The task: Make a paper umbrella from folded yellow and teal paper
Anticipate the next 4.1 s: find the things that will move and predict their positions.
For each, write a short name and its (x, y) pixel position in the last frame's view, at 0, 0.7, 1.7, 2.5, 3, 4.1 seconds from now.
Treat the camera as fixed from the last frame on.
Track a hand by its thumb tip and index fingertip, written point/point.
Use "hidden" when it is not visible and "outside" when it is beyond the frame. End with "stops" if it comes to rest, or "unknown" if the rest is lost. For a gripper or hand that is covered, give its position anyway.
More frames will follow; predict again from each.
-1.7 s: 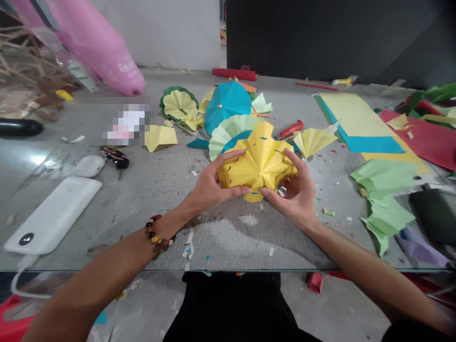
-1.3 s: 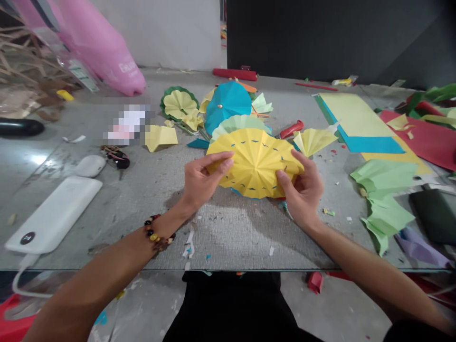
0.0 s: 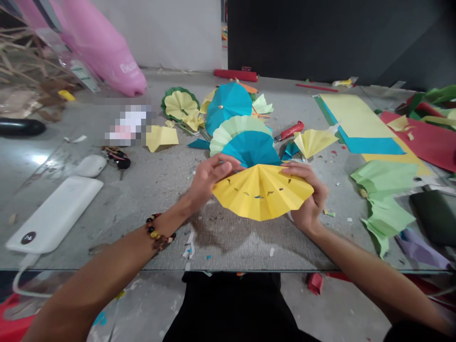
yellow pleated paper circle with cut-outs: (262, 190) (266, 181) (254, 177) (250, 199) (253, 192) (257, 198)
left hand: (228, 162)/(238, 169) (248, 184)/(247, 164) (245, 177)/(242, 168) (251, 189)/(248, 171) (253, 192)/(247, 187) (253, 192)/(251, 191)
right hand: (295, 178)/(284, 172) (286, 190)/(312, 148) (268, 184)/(289, 153) (268, 189)/(258, 180) (260, 190)/(259, 184) (255, 199)/(257, 189)

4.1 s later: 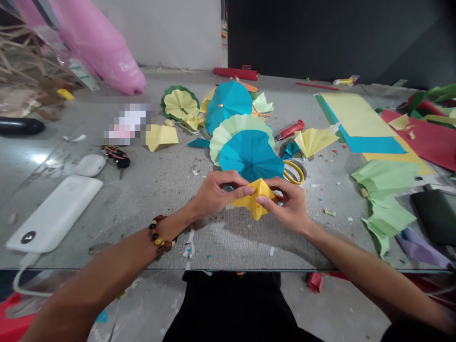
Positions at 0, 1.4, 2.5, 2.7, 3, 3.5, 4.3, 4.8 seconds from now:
yellow pleated paper circle with cut-outs: (257, 198) (251, 193) (257, 197) (255, 206) (253, 205) (266, 179) (264, 164) (268, 160)
left hand: (253, 191)/(251, 191) (250, 188)/(247, 179) (248, 193)/(257, 181) (250, 194)/(260, 188) (250, 192)/(254, 182) (241, 181)/(238, 175) (243, 188)/(253, 168) (243, 182)/(250, 163)
right hand: (256, 198)/(257, 188) (255, 200)/(259, 194) (263, 190)/(258, 181) (262, 191)/(257, 180) (279, 190)/(261, 182) unknown

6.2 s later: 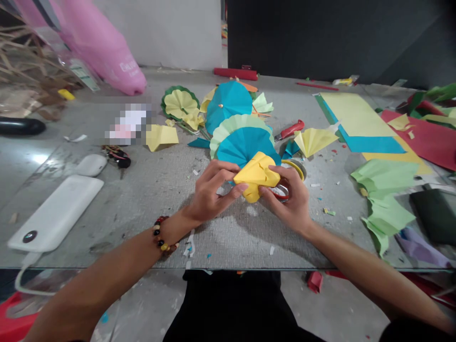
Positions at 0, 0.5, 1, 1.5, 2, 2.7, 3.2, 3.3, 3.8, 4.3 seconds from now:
yellow pleated paper circle with cut-outs: (256, 175) (256, 175) (258, 187) (259, 191) (259, 190) (257, 192) (259, 205) (259, 209) (256, 189) (259, 177)
left hand: (246, 185)/(238, 183) (252, 192)/(243, 182) (243, 183)/(244, 172) (241, 183)/(248, 171) (240, 183)/(248, 172) (234, 186)/(249, 168) (244, 185)/(259, 173) (243, 187)/(260, 176) (246, 181)/(244, 166) (245, 182)/(253, 171)
right hand: (262, 190)/(268, 170) (267, 185)/(266, 176) (275, 185)/(267, 176) (279, 185)/(266, 175) (279, 184)/(266, 174) (284, 187)/(272, 173) (262, 200)/(264, 187) (263, 203)/(263, 190) (274, 183)/(269, 196) (274, 175)/(292, 145)

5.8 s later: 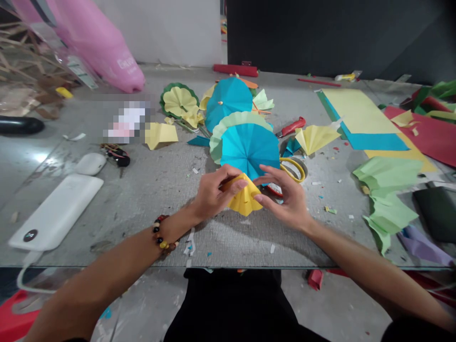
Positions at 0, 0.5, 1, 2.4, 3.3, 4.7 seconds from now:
yellow pleated paper circle with cut-outs: (244, 196) (248, 196) (250, 193) (250, 192) (252, 191) (248, 203)
left hand: (247, 183)/(241, 181) (246, 180)/(243, 181) (251, 186)/(249, 178) (246, 176)/(242, 179) (247, 179)/(245, 177) (250, 195)/(249, 191)
right hand: (255, 196)/(260, 166) (259, 191)/(257, 175) (263, 188)/(254, 179) (263, 187)/(257, 179) (261, 188)/(256, 183) (259, 199)/(257, 195)

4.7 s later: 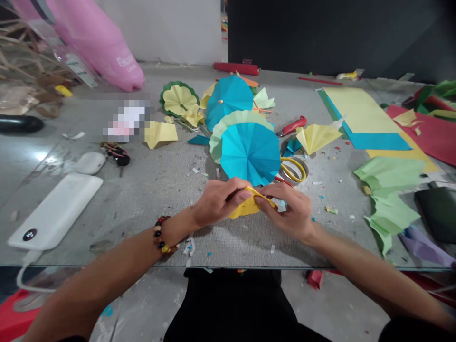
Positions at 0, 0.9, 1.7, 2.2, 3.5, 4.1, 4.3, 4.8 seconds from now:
yellow pleated paper circle with cut-outs: (248, 203) (256, 214) (259, 205) (262, 182) (256, 200) (260, 199) stops
left hand: (250, 195)/(249, 191) (249, 222)/(253, 217) (258, 210)/(258, 204) (253, 203)/(255, 198) (255, 207)/(258, 200) (259, 206)/(259, 192) stops
right hand: (259, 199)/(257, 195) (271, 213)/(261, 218) (272, 208)/(271, 203) (266, 198)/(260, 195) (261, 203)/(256, 200) (260, 203)/(258, 200) (263, 199)/(262, 196) (263, 200)/(261, 196)

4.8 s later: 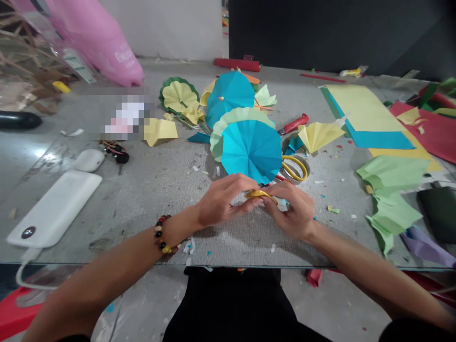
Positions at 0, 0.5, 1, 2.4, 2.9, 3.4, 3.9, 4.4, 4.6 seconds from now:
yellow pleated paper circle with cut-outs: (260, 195) (262, 196) (263, 195) (261, 194) (258, 184) (258, 189) (265, 182) (268, 186) (258, 191)
left hand: (260, 203)/(261, 193) (259, 200)/(260, 196) (257, 200)/(259, 196) (258, 200)/(255, 193) (256, 194)/(256, 186) (257, 202)/(261, 189) (256, 204)/(259, 197) (256, 203)/(258, 197) (253, 202)/(258, 191)

